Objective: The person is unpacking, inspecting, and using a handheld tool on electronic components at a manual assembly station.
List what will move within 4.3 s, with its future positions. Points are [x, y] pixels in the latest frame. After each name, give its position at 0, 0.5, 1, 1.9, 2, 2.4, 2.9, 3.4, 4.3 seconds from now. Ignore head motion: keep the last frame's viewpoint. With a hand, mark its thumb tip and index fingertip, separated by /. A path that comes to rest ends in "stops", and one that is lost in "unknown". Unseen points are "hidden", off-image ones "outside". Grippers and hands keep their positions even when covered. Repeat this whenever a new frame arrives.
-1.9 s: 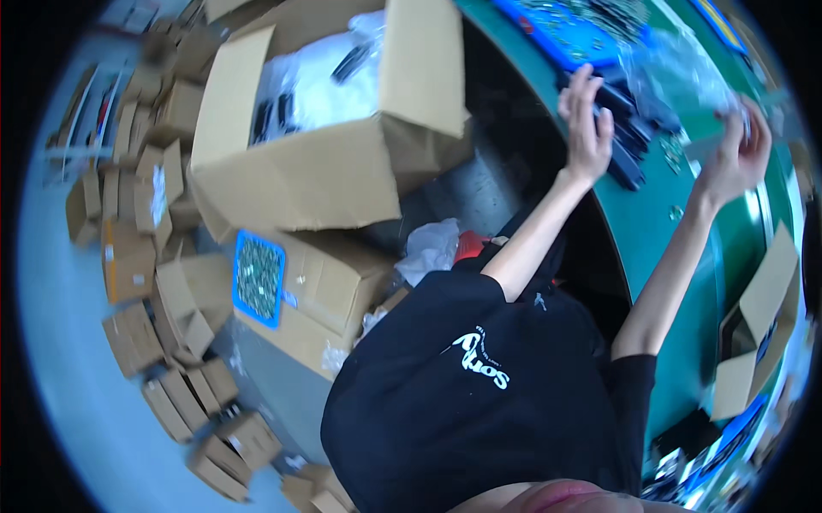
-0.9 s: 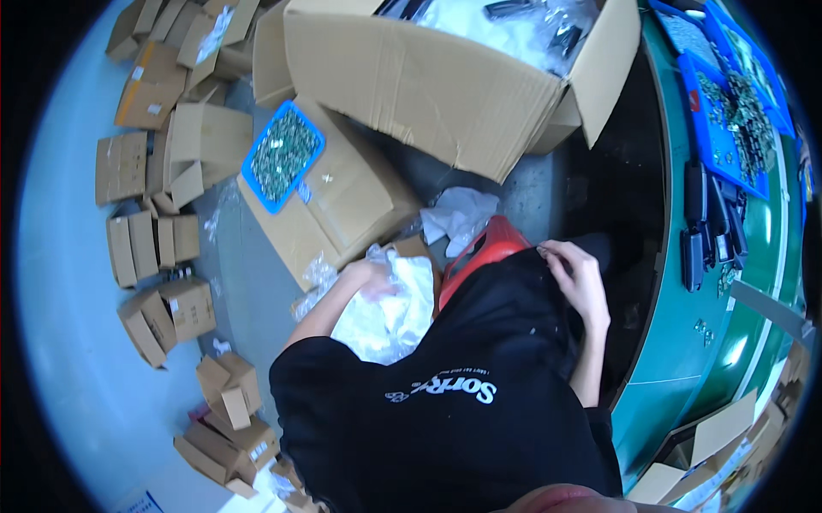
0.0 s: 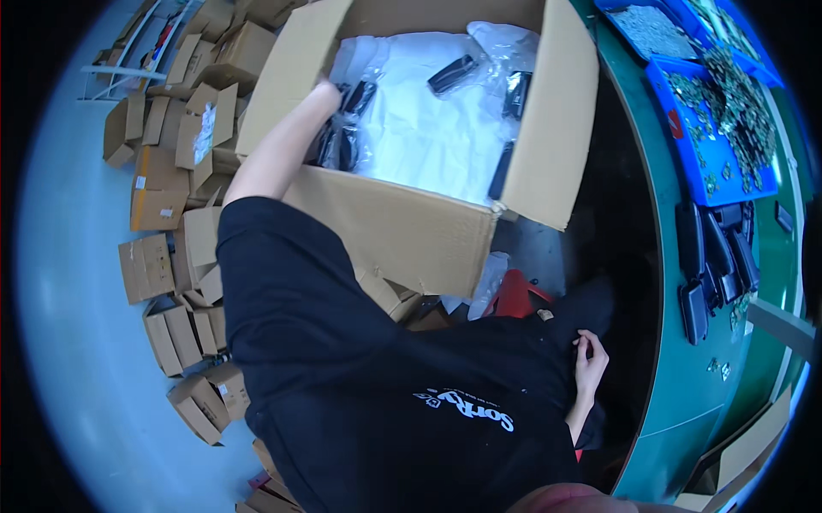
dark casing with fitted circuit board: [783, 217] [783, 217] [783, 217] [783, 217] [783, 217] [793, 296] [776, 382] [750, 419] hidden
left hand: [315, 89]/[311, 84] [370, 77]/[342, 82] [373, 51]/[370, 51] [413, 45]/[407, 49] [424, 41]/[418, 45] [398, 44]/[394, 47] [389, 41]/[385, 44] [393, 36]/[387, 41] outside
right hand: [583, 338]/[581, 332] [580, 346]/[580, 339] [578, 357]/[580, 349] [756, 380]/[756, 374] [784, 332]/[792, 324] [781, 282]/[785, 289] [747, 398]/[751, 404] [713, 436]/[715, 443] [705, 442]/[714, 443]

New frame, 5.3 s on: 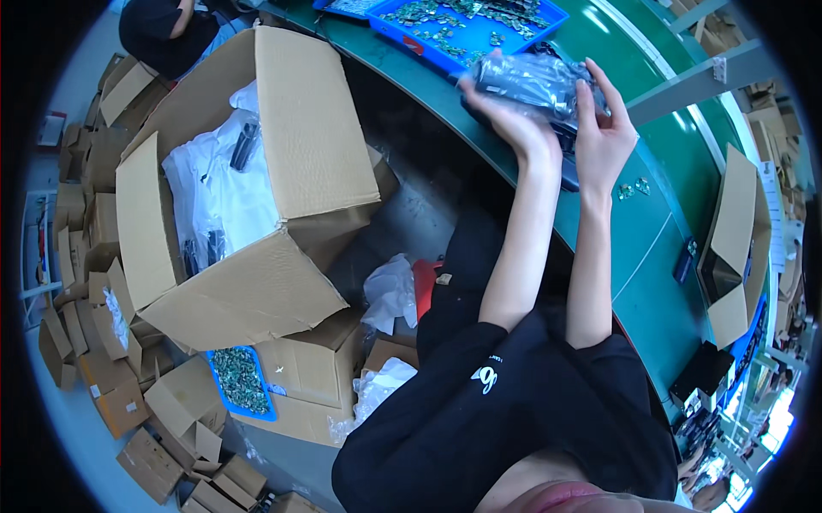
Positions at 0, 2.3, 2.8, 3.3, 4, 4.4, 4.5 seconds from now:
clear plastic bag of dark casings: [529, 85] [532, 77] [534, 111] [535, 162] [396, 424] hidden hidden
left hand: [462, 79]/[483, 52] [453, 149]/[439, 143] [582, 54]/outside [541, 178]/[508, 120] [419, 427]/[393, 429] [395, 298]/[393, 304] [389, 263]/[388, 268]
right hand: [578, 86]/[589, 65] [562, 1]/[579, 0] unknown

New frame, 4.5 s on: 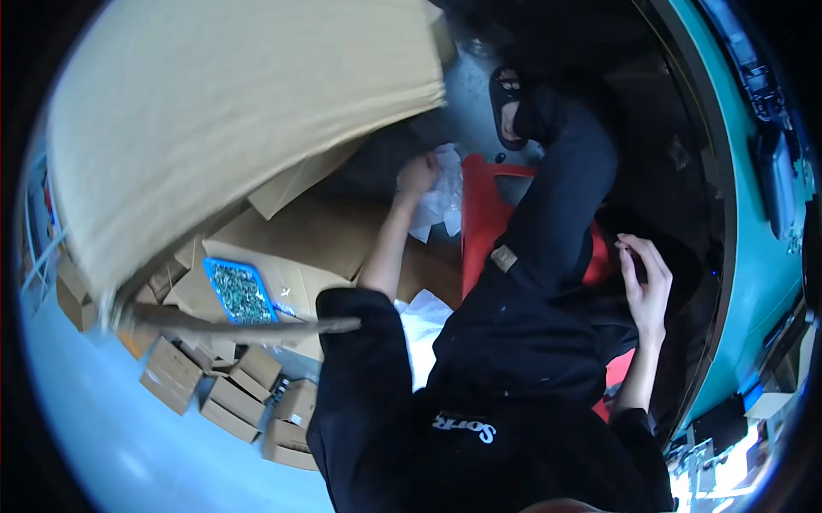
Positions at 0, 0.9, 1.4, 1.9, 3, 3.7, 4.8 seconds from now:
dark blue plastic casing: hidden [408, 115] [442, 108] [484, 137] [568, 250] [774, 118] [769, 129]
left hand: [434, 160]/[432, 164] [416, 123]/[397, 110] [437, 115]/[443, 125] [495, 139]/[499, 156] [540, 274]/[552, 257] unknown
right hand: [626, 251]/[625, 238] [601, 287]/[600, 285] [600, 274]/[597, 268] [594, 226]/[597, 208] [602, 269]/[616, 219] [670, 300]/[676, 279] [774, 232]/[786, 222]

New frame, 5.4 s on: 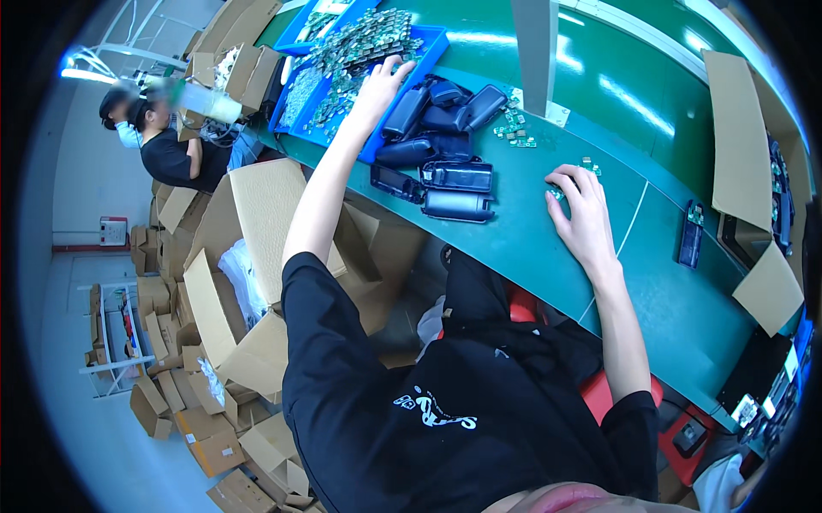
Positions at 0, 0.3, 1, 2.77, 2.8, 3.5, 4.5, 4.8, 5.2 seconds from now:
handful of small green circuit boards: [399, 67] [395, 61] [406, 64] [544, 175] stops
handful of small green circuit boards: hidden hidden hidden [345, 92] [345, 92] [353, 88] [558, 163] [568, 168] [544, 155]
left hand: [403, 83]/[408, 63] [388, 78]/[390, 69] [408, 66]/[410, 53] [336, 98]/[324, 101] [331, 97]/[320, 101] [374, 95]/[351, 86] [541, 175]/[545, 149] [560, 166]/[561, 146] [326, 41]/[321, 39]
right hand: [553, 196]/[554, 181] [545, 194]/[546, 178] [550, 187]/[553, 172] [559, 188]/[557, 173] [559, 188]/[556, 174] [560, 191]/[558, 179] [577, 170]/[574, 148] [572, 175]/[574, 151] [574, 184]/[573, 162]

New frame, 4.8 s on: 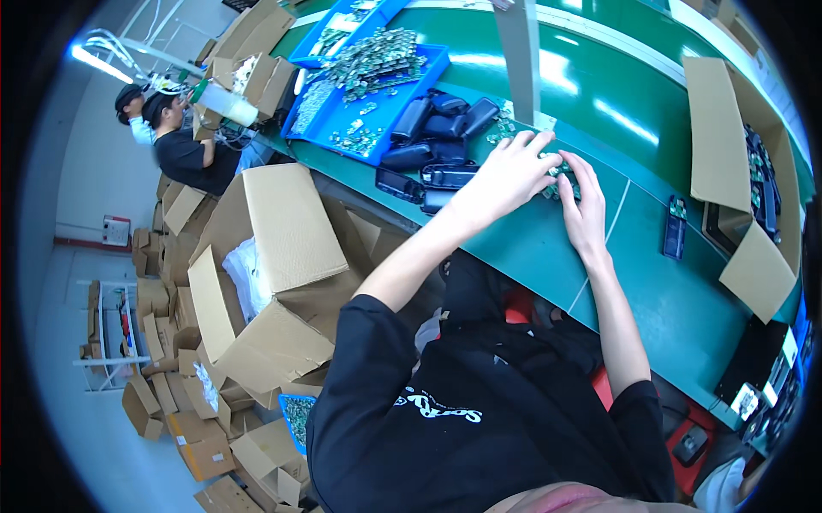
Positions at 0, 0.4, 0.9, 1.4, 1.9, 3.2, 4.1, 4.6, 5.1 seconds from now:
handful of small green circuit boards: [557, 171] [535, 160] [535, 160] [535, 160] hidden hidden hidden hidden hidden
strip of green circuit boards: hidden hidden [341, 65] [331, 80] [349, 115] [333, 135] [344, 112] [327, 124] [338, 124]
left hand: [549, 168]/[550, 150] [345, 53]/[340, 51] [350, 57]/[345, 50] [330, 87]/[333, 69] [348, 128]/[339, 112] [336, 118]/[341, 111] [335, 120]/[343, 116] [332, 123]/[332, 116] [337, 128]/[340, 123]
right hand: [561, 177]/[563, 156] [563, 186]/[562, 166] [568, 194]/[564, 175] [404, 60]/[407, 45] [352, 89]/[362, 93] [332, 110]/[336, 106] [337, 96]/[342, 105] [321, 103]/[324, 107] [334, 99]/[339, 105]

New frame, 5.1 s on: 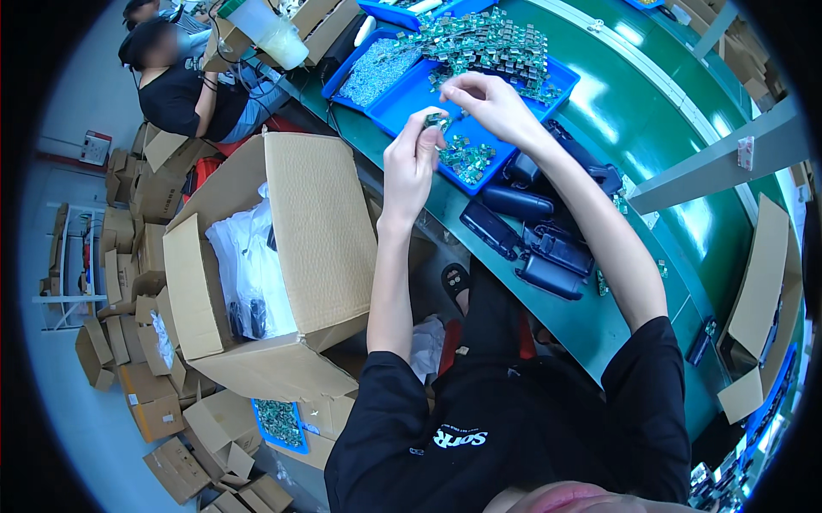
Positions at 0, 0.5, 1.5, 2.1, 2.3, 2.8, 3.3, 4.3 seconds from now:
strip of green circuit boards: [437, 121] [442, 112] [440, 109] [465, 108] [454, 114] hidden hidden hidden
small green circuit board with USB port: hidden hidden hidden hidden hidden hidden [529, 49] [463, 150]
left hand: [439, 127]/[439, 119] [445, 139]/[442, 134] [437, 128]/[438, 123] [452, 143]/[447, 134] [449, 121]/[448, 111] [444, 100]/[457, 98] [435, 98]/[448, 85] [434, 114]/[449, 93]
right hand: [444, 85]/[442, 93] [432, 84]/[427, 99] [435, 78]/[427, 97] [450, 100]/[449, 120] [458, 101]/[461, 110] [512, 48]/[512, 34] [513, 48]/[517, 41] [475, 184]/[475, 189]

